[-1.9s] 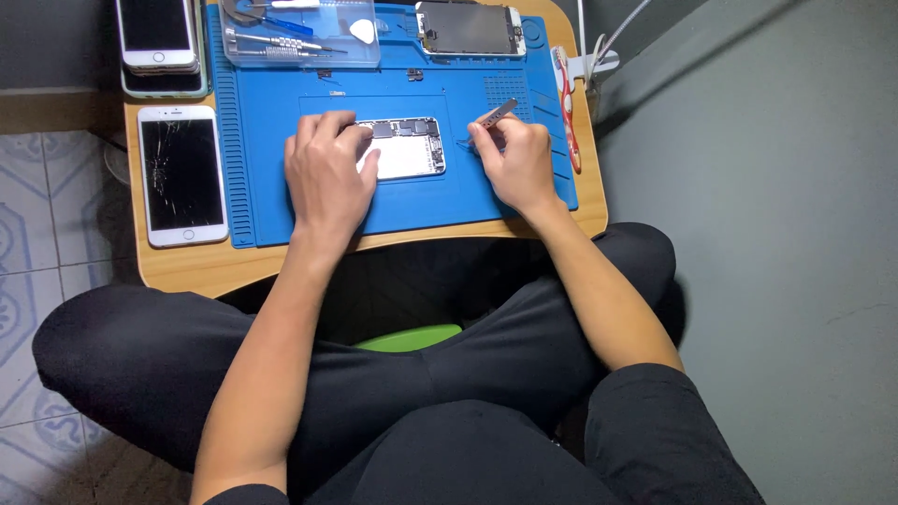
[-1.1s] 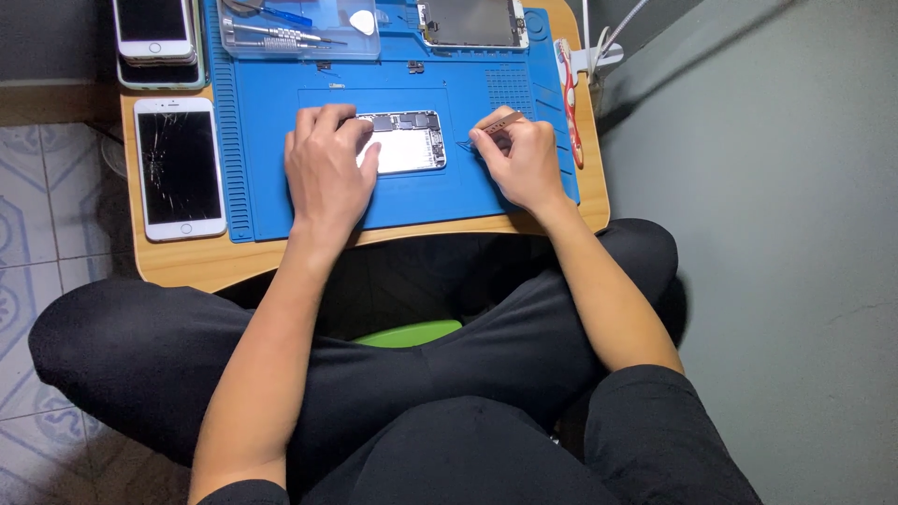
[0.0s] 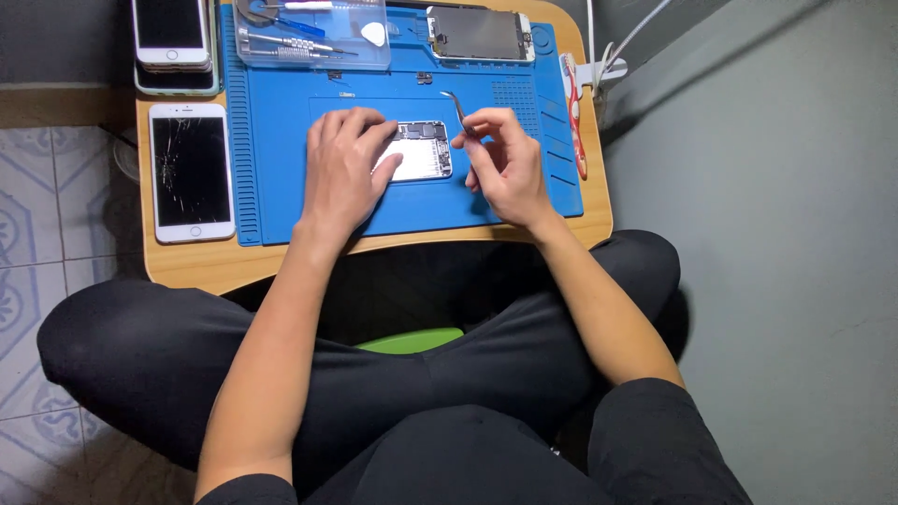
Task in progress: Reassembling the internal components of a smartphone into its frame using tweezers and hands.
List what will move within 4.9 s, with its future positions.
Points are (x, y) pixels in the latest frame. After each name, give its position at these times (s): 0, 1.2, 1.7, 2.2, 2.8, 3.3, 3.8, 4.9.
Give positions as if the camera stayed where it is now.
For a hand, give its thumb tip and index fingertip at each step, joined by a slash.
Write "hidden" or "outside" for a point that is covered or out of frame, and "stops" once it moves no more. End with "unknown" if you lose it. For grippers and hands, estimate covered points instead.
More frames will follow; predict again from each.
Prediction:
curved metal tweezers: (464, 123) (430, 156) stops
left hand: (398, 156)/(393, 129) (388, 135)/(395, 130) stops
right hand: (472, 140)/(465, 127) (430, 155)/(424, 147) stops

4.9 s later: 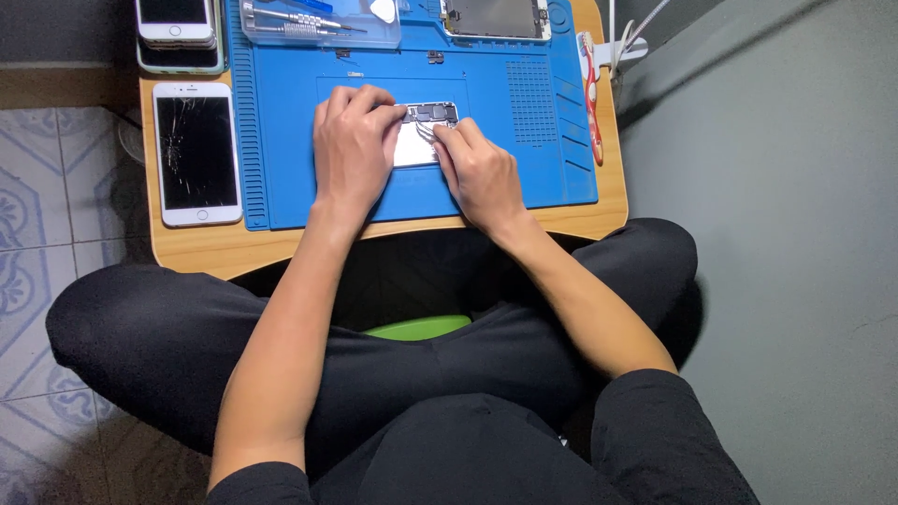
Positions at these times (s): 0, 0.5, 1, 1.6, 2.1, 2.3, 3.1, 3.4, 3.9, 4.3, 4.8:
curved metal tweezers: (435, 140) (436, 141) (436, 141) (431, 146) (419, 141) (414, 132) (406, 128) (407, 130) (405, 128) (457, 125) (484, 126)
phone logic board: (411, 112) (411, 112) (411, 112) (411, 112) (411, 112) (404, 112) (371, 118) (372, 112) (375, 106) (400, 95) (447, 130)
left hand: (400, 118)/(403, 109) (399, 119)/(403, 110) (401, 119)/(403, 110) (400, 119)/(401, 110) (395, 119)/(398, 108) (390, 122)/(396, 104) (330, 118)/(332, 113) (326, 117)/(332, 113) (349, 112)/(345, 111) (365, 105)/(365, 100) (432, 143)/(434, 129)
right hand: (438, 144)/(438, 133) (438, 145)/(438, 132) (439, 146)/(439, 137) (433, 150)/(431, 134) (422, 142)/(418, 130) (415, 139)/(410, 124) (410, 141)/(402, 117) (410, 139)/(403, 117) (410, 140)/(402, 117) (455, 127)/(443, 113) (460, 136)/(453, 128)

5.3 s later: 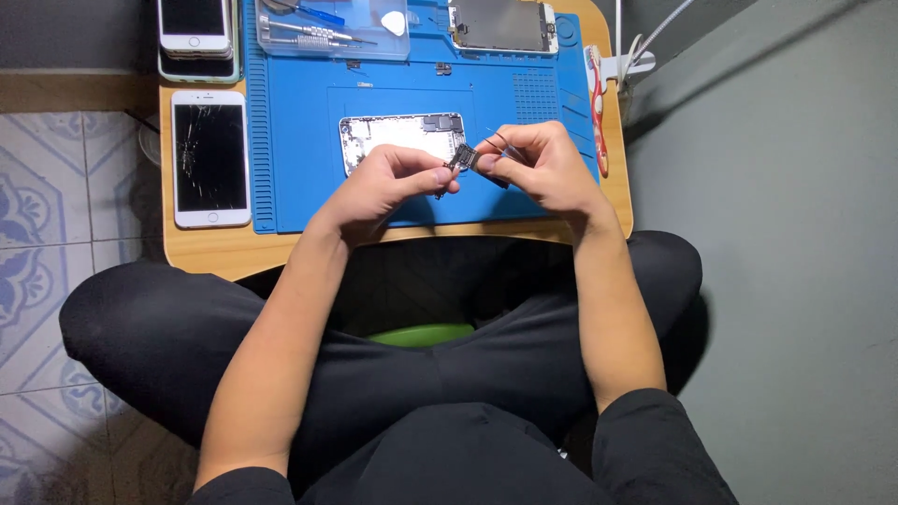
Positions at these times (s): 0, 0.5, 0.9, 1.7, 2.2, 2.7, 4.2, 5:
curved metal tweezers: (511, 150) (513, 155) (517, 158) (560, 96) (512, 92) (492, 90) (484, 90) (493, 93)
phone logic board: (471, 160) (475, 168) (480, 172) (524, 115) (480, 119) (466, 132) stops
left hand: (453, 177)/(462, 171) (454, 188)/(463, 183) (453, 187)/(461, 188) (429, 159)/(437, 149) (407, 141)/(420, 142) (404, 142)/(422, 138) (400, 151)/(413, 141) (399, 148)/(416, 141)
right hand: (479, 160)/(471, 160) (478, 169)/(476, 175) (478, 168)/(478, 174) (521, 101)/(513, 64) (481, 95)/(477, 76) (462, 98)/(464, 95) (455, 97)/(462, 97) (477, 155)/(472, 94)

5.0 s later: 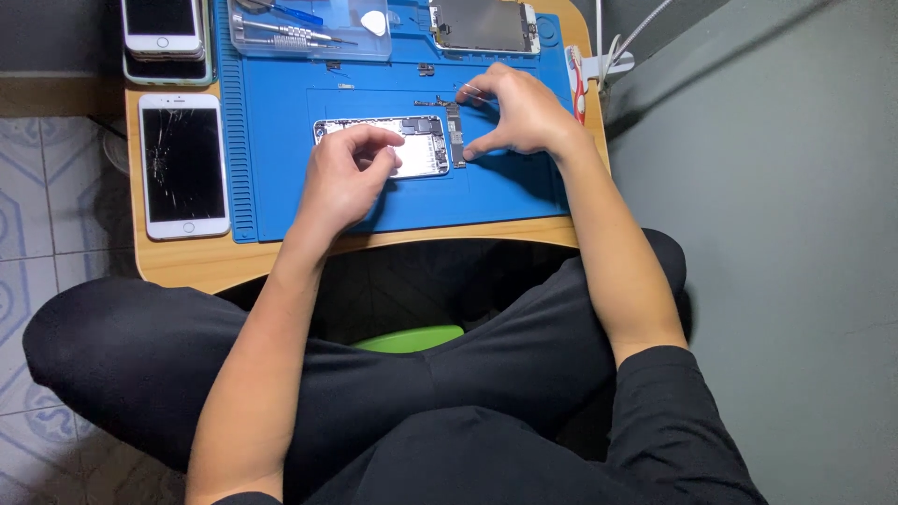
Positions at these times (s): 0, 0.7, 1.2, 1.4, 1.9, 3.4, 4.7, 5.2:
curved metal tweezers: (480, 95) (470, 108) (448, 109) (449, 111) (448, 107) (350, 85) (342, 77) (340, 78)
small thin flex cable: hidden hidden hidden hidden (414, 121) (320, 97) stops
left hand: (387, 152)/(405, 145) (390, 152)/(405, 144) (387, 152)/(405, 145) (389, 150)/(406, 143) (393, 148)/(381, 135) (308, 122)/(311, 107) (300, 118)/(318, 111) (301, 116)/(319, 110)
right hand: (465, 158)/(458, 96) (449, 128)/(445, 104) (439, 115)/(427, 100) (439, 118)/(425, 100) (422, 113)/(413, 118) (337, 101)/(352, 115) (345, 96)/(355, 108) (345, 96)/(354, 105)

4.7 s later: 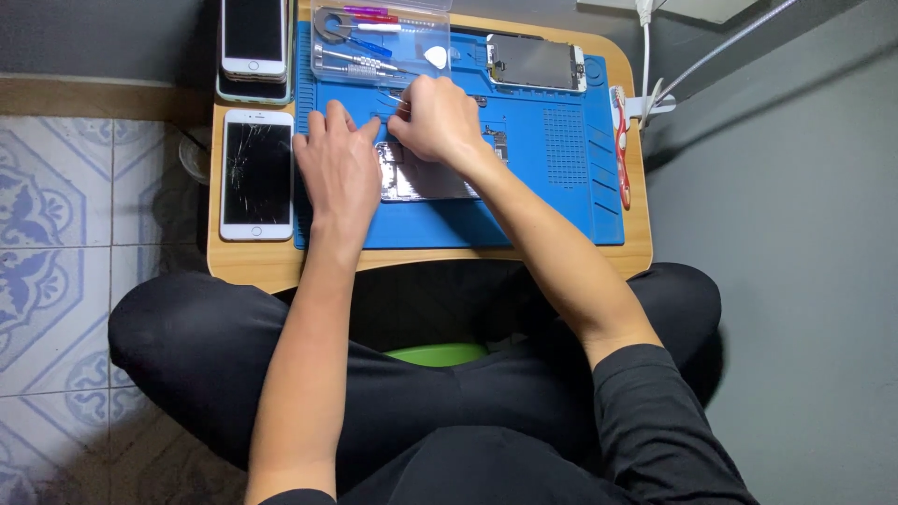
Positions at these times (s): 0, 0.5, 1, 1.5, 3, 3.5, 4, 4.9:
curved metal tweezers: (401, 104) (398, 104) (506, 84) (576, 130) (574, 118) (582, 120) (581, 128) (578, 142)
left hand: (360, 138)/(376, 132) (361, 137)/(377, 132) (355, 146)/(377, 119) (442, 178)/(430, 134) (457, 203)/(447, 165) (458, 205)/(450, 165) (457, 205)/(453, 174) unknown
right hand: (402, 120)/(409, 132) (401, 120)/(408, 129) (494, 91)/(492, 65) (574, 116)/(582, 102) (571, 119)/(586, 134) (603, 110)/(587, 121) (607, 120)/(592, 142) (618, 94)/(603, 91)

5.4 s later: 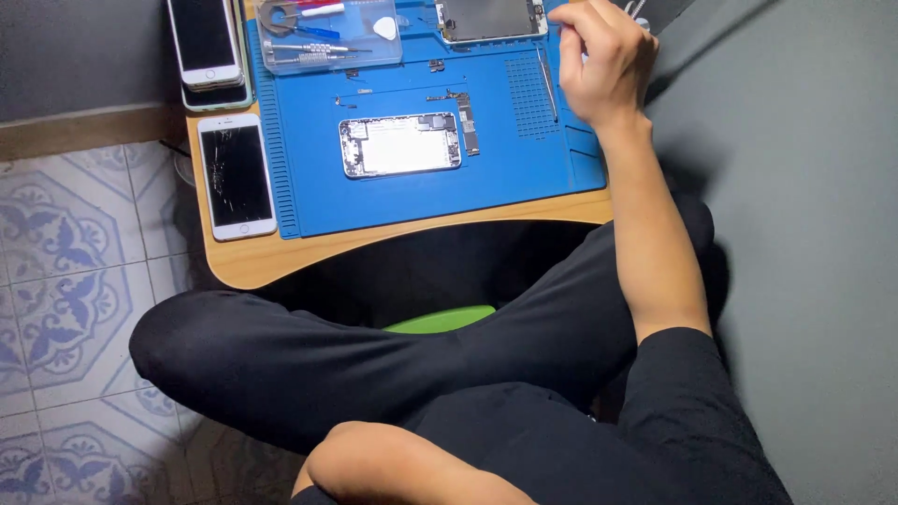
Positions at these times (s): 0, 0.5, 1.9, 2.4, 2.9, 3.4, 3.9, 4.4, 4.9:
small blue screwdriver: (314, 32) (314, 32) (314, 32) (314, 32) (329, 14) (454, 70) (440, 77) (645, 98) (716, 172)
right hand: (568, 18)/(553, 18) (604, 9)/(583, 7) (545, 36)/(539, 38) (337, 29)/(337, 28) (345, 21)/(351, 15) (454, 76)/(453, 62) (440, 81)/(435, 58) (617, 104)/(653, 65) (698, 173)/(727, 154)

